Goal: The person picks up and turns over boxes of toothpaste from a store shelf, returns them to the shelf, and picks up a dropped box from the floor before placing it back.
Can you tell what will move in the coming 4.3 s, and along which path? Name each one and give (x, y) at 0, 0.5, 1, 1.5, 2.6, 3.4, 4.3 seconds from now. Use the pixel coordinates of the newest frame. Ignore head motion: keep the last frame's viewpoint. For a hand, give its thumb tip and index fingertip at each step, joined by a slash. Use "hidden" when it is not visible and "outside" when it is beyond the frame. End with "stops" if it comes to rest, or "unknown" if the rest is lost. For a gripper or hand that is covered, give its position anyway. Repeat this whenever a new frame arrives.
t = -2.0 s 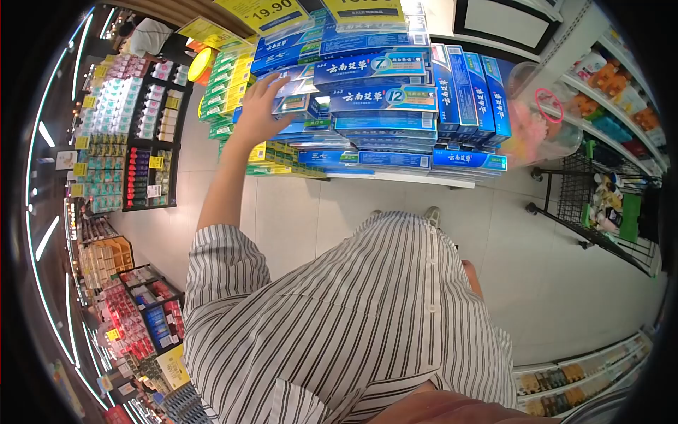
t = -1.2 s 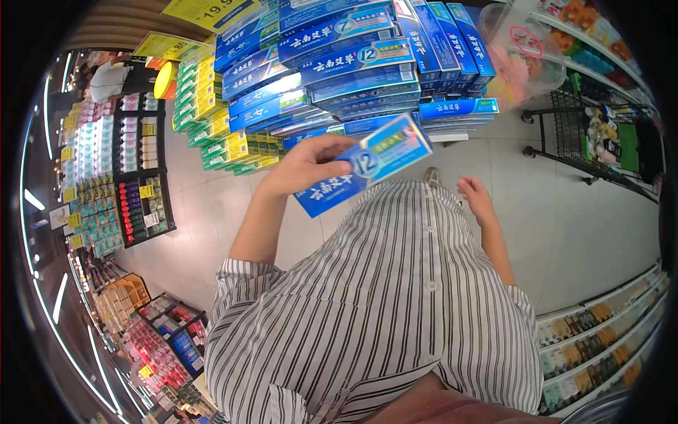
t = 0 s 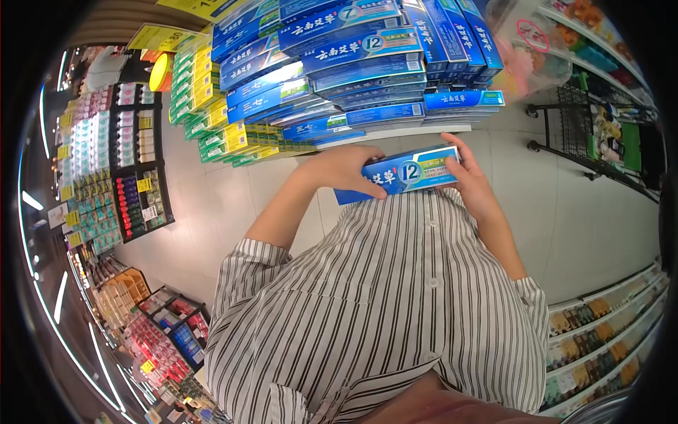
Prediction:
blue toothpaste box marked 12: (400, 174) (366, 138) (382, 114) (392, 110) (384, 109) stops
blue toothpaste box marked 7: (337, 20) (337, 20) (337, 20) (337, 20) (337, 20) (342, 17) (417, 164)
left hand: (384, 198)/(381, 162) (369, 155)/(365, 126) (386, 127)/(385, 105) (391, 122)/(388, 101) (392, 114)/(393, 91) (324, 47)/(307, 13) (376, 174)/(378, 138)
right hand: (448, 157)/(443, 136) (442, 161)/(441, 145) (460, 180)/(455, 174) (469, 185)/(464, 182) (456, 185)/(452, 183) (456, 183)/(453, 181) (464, 169)/(458, 150)

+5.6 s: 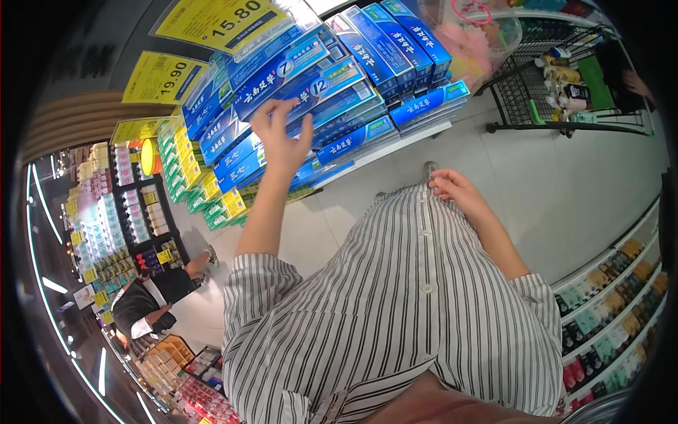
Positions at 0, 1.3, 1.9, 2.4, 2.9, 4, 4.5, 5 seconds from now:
blue toothpaste box marked 12: (429, 104) (448, 103) (405, 181) (361, 204) (365, 201) (387, 177) (412, 154) (433, 102)
left hand: (308, 117)/(295, 101) (425, 122)/(417, 102) (381, 199)/(378, 174) (342, 216)/(322, 190) (317, 200)/(330, 196) (366, 188)/(360, 167) (375, 198)/(366, 174) (355, 215)/(353, 206)
right hand: (439, 178)/(432, 175) (470, 169)/(464, 170) (445, 160)/(431, 166) (411, 155)/(397, 169) (400, 155)/(398, 181) (410, 173)/(409, 141) (437, 161)/(425, 139) (445, 109)/(430, 90)

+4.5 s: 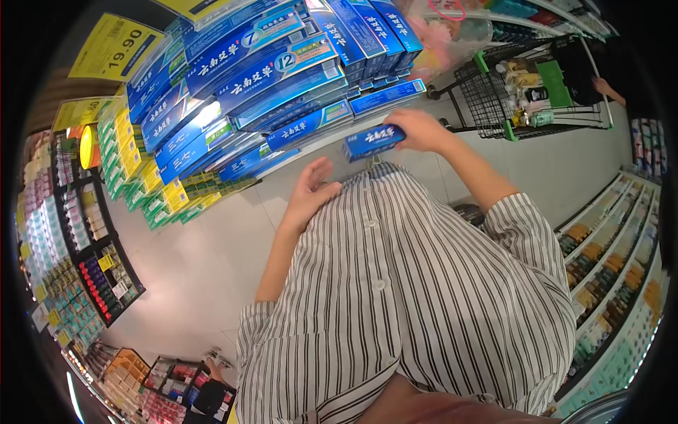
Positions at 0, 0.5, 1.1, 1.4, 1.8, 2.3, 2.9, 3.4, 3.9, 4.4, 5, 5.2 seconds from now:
blue toothpaste box marked 12: (375, 140) (397, 89) (386, 88) stops
blue toothpaste box with green end label: (196, 152) (196, 152) (196, 152) (196, 152) (196, 152) (202, 147) (214, 141) (227, 173) (248, 164) (254, 152) (252, 145) (255, 146)
left hand: (337, 186)/(325, 160) (310, 205)/(307, 196) (287, 222)/(285, 215) (268, 225)/(266, 217) (224, 206)/(222, 194) (193, 174)/(179, 152) (191, 170)/(178, 154) (201, 205)/(187, 191) (232, 192)/(221, 178) (241, 180)/(231, 166) (238, 171)/(235, 161) (240, 172)/(236, 163)
right hand: (401, 148)/(389, 125) (409, 98)/(395, 78) (395, 98)/(380, 78) (389, 123)/(384, 96) (388, 201)/(397, 182) (377, 201)/(384, 196) (337, 236)/(344, 233) (335, 258)/(339, 256) (335, 254)/(343, 251) (337, 257)/(343, 256) (338, 260)/(345, 258) (342, 261)/(348, 258)

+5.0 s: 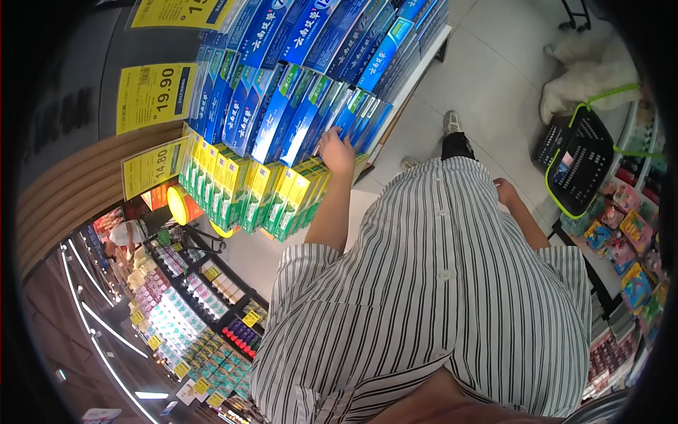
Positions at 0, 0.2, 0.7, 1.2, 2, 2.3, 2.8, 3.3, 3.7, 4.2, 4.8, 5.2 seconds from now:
blue toothpaste box marked 7: (265, 23) (265, 23) (265, 23) (270, 16) (290, 27) (353, 64) (294, 18) (285, 6) (279, 4) stops
blue toothpaste box marked 12: (314, 19) (314, 19) (314, 19) (314, 19) (314, 19) (314, 19) (314, 19) (314, 19) (314, 19) (326, 18) (363, 28) (408, 68)
left hand: (346, 138)/(338, 130) (348, 137)/(339, 130) (355, 135)/(345, 128) (272, 61)/(242, 58) (279, 78)/(238, 66) (324, 119)/(278, 98) (285, 66)/(243, 53) (284, 44)/(248, 28) (280, 37)/(254, 26) (296, 54)/(261, 50) (340, 69)/(307, 51) (380, 102)/(358, 64)
right hand: (489, 186)/(494, 183) (492, 184)/(496, 181) (492, 176)/(494, 173) (491, 165)/(492, 164) (488, 143)/(492, 139) (481, 110)/(482, 113) (458, 74)/(452, 80) (478, 85)/(474, 91) (422, 13)/(419, 7) outside outside (447, 40)/(445, 39)

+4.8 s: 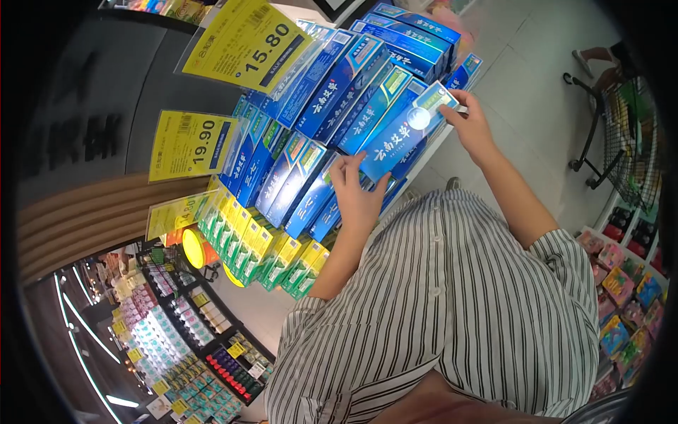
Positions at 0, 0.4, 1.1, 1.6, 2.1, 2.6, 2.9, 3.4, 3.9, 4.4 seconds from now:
blue toothpaste box marked 12: (408, 129) (438, 167) (419, 159) (419, 170) (408, 189) (423, 181) (428, 178) (446, 200) (443, 197) (439, 189)
blue toothpaste box with barcode side: (388, 117) (388, 117) (388, 117) (388, 117) (388, 117) (391, 122) (394, 122) (423, 137) (418, 141) (413, 138)
left hand: (386, 175)/(361, 153) (411, 203)/(399, 166) (405, 192)/(390, 169) (415, 214)/(397, 189) (399, 232)/(386, 206) (400, 215)/(389, 183) (403, 211)/(393, 180) (414, 227)/(411, 196) (415, 221)/(412, 192) (415, 215)/(409, 186)
right hand: (442, 104)/(447, 94) (476, 150)/(472, 144) (452, 139)/(449, 128) (452, 138)/(448, 130) (425, 117)/(428, 90) (433, 104)/(428, 89) (425, 100)/(427, 90) (455, 109)/(457, 109) (441, 113)/(445, 113) (435, 113)/(439, 106)

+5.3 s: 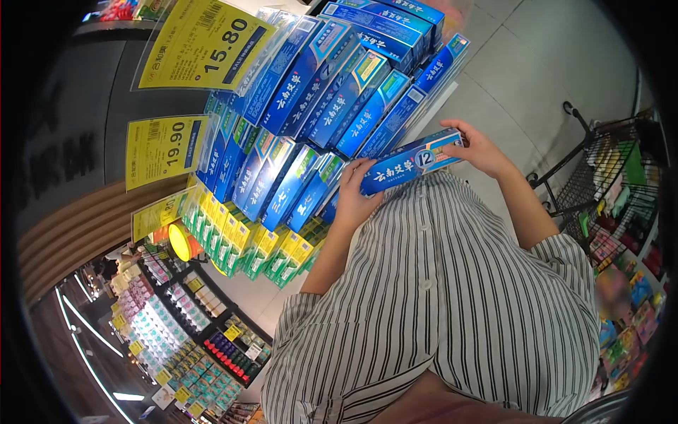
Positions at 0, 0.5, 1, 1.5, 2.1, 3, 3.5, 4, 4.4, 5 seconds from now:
blue toothpaste box marked 12: (412, 162) (398, 146) (396, 142) (393, 131) (396, 128) (393, 120) (395, 116) (397, 117) (392, 115) (391, 116)
left hand: (379, 191)/(374, 162) (382, 187)/(365, 157) (381, 182)/(362, 156) (378, 174)/(360, 149) (376, 173)/(364, 147) (375, 162)/(364, 136) stops
right hand: (445, 147)/(440, 125) (433, 130)/(421, 94) (426, 126)/(414, 88) (421, 118)/(407, 84) (426, 120)/(410, 86) (423, 111)/(409, 80) (423, 105)/(412, 75) (424, 107)/(415, 76) (420, 106)/(414, 77) (454, 134)/(452, 117)

